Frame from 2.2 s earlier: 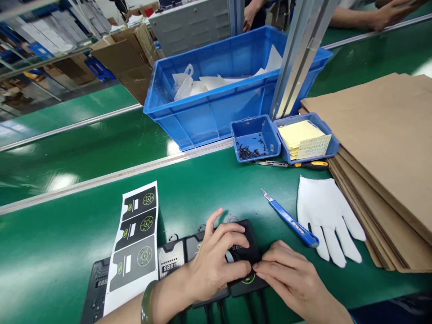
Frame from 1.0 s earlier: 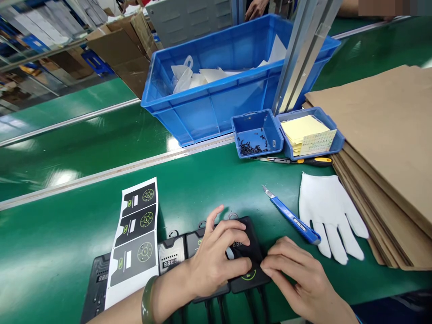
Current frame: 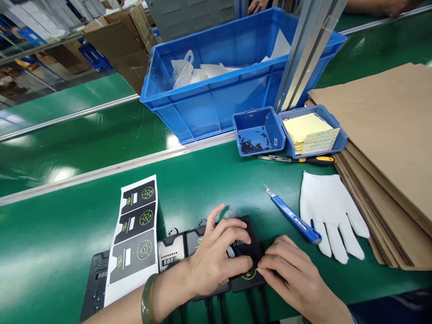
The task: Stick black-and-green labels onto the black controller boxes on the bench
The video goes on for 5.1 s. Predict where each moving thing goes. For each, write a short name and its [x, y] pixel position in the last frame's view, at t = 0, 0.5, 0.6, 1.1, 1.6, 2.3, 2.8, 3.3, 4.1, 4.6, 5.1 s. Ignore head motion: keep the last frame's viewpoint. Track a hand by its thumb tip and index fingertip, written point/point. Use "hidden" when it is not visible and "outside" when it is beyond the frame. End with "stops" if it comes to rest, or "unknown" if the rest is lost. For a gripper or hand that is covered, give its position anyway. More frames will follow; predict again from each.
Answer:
white label backing sheet: [134, 238] [134, 238] [134, 238] [134, 238] [134, 238] [148, 246] [145, 251] [103, 294] [101, 281] stops
black-and-green label: [246, 257] [246, 256] [245, 257] [244, 257] [239, 262] stops
black-and-green label: [133, 255] [133, 255] [133, 255] [133, 255] [133, 255] [138, 254] [122, 275] [147, 260] [188, 237] [187, 242] [189, 249]
black-and-green label: [136, 222] [136, 222] [136, 222] [136, 222] [136, 222] [135, 225] [118, 235] [114, 255] [102, 249] stops
black-and-green label: [138, 196] [138, 196] [138, 196] [138, 196] [138, 196] [134, 201] [116, 199] [120, 217] [112, 219] stops
left hand: [248, 252]/[251, 265] [251, 256]/[252, 261] [255, 258]/[254, 253] [236, 227]/[247, 210] [227, 217]/[239, 206] [104, 240]/[113, 220] [83, 253]/[93, 218] [34, 299]/[83, 243] [177, 320]/[158, 281] [193, 301]/[182, 281] [188, 299]/[182, 284]
right hand: [265, 261]/[263, 274] [272, 262]/[274, 273] [280, 257]/[283, 268] [271, 274]/[269, 280] [296, 311]/outside [230, 288]/[225, 258] outside/[101, 312] unknown

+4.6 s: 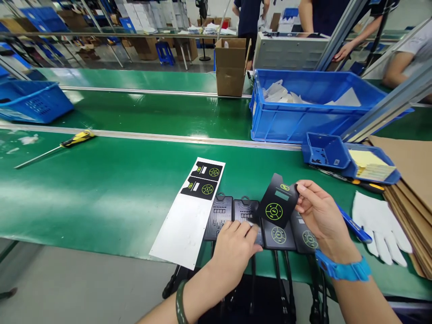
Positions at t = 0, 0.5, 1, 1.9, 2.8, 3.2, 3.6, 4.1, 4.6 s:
black-and-green label: [278, 200] [282, 203] [280, 205] [250, 224] stops
left hand: [261, 248]/[256, 230] [262, 243]/[257, 232] [264, 249]/[263, 226] [229, 258]/[232, 243] [239, 267]/[238, 245] [238, 269]/[235, 244] [238, 268]/[238, 244] [237, 266]/[238, 244] [236, 265]/[238, 244]
right hand: [296, 185]/[298, 188] [301, 187]/[303, 190] [299, 189]/[301, 192] [256, 201]/[257, 203] stops

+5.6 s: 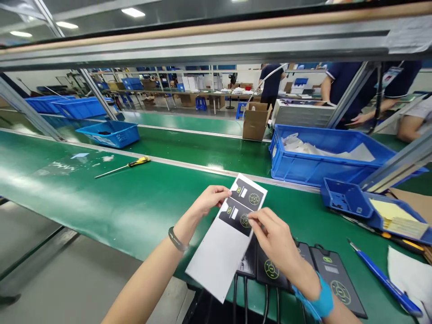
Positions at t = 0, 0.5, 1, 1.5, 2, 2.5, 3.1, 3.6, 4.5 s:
white label backing sheet: [226, 237] [209, 234] [171, 231] [186, 238] [186, 238] [186, 238] [186, 238] [184, 260] [171, 248]
black-and-green label: [237, 217] [237, 214] [246, 249] [242, 248] stops
black-and-green label: [247, 195] [235, 181] [199, 209] [197, 207] stops
left hand: [234, 192]/[230, 199] [220, 187]/[217, 190] [191, 198]/[192, 199] [219, 297]/[225, 259] [224, 306]/[231, 265] [225, 302]/[232, 266] [217, 282]/[225, 259] [195, 200]/[191, 198] [199, 192]/[192, 194]
right hand: [252, 221]/[246, 221] [251, 211]/[243, 212] [254, 224]/[256, 227] [250, 226]/[252, 230] [249, 226]/[252, 230] [249, 228]/[251, 232] [251, 229]/[253, 226] [236, 233]/[232, 230] [203, 204]/[195, 201]

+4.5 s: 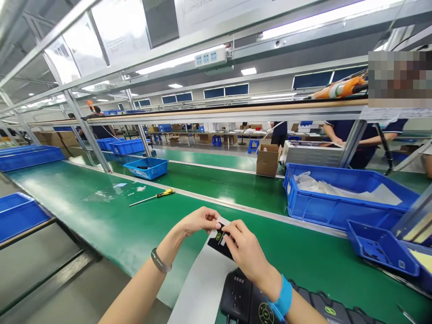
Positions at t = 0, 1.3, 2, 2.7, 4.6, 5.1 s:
white label backing sheet: [201, 279] [317, 176] hidden hidden hidden hidden
black-and-green label: [221, 239] [405, 284] [240, 281] [236, 281] [242, 279] [242, 279]
left hand: [224, 225]/[217, 227] [302, 166]/[301, 168] outside/[223, 308] outside/[224, 306] unknown
right hand: [228, 237]/[221, 234] outside [249, 259]/[253, 265] [245, 261]/[249, 266] [409, 304]/[416, 319] outside

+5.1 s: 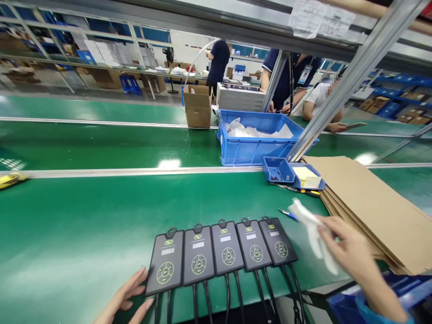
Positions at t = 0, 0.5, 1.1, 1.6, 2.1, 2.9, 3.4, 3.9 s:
black controller box: [278, 241] [278, 241] [278, 241] [278, 241] [278, 241] [280, 249] outside hidden
black controller box: [253, 245] [253, 245] [253, 245] [253, 245] [253, 245] [260, 245] [269, 244] [282, 268]
white glove: [313, 231] [212, 236] [219, 232] [314, 202] stops
blue utility knife: [290, 214] [290, 214] [290, 214] [299, 219] [304, 204] [296, 197] stops
right hand: [316, 227]/[307, 218] [208, 251]/[216, 221] [230, 241]/[219, 233] [298, 218]/[301, 219] [309, 209]/[299, 198] [291, 258]/[290, 232] outside [337, 303]/[326, 270]

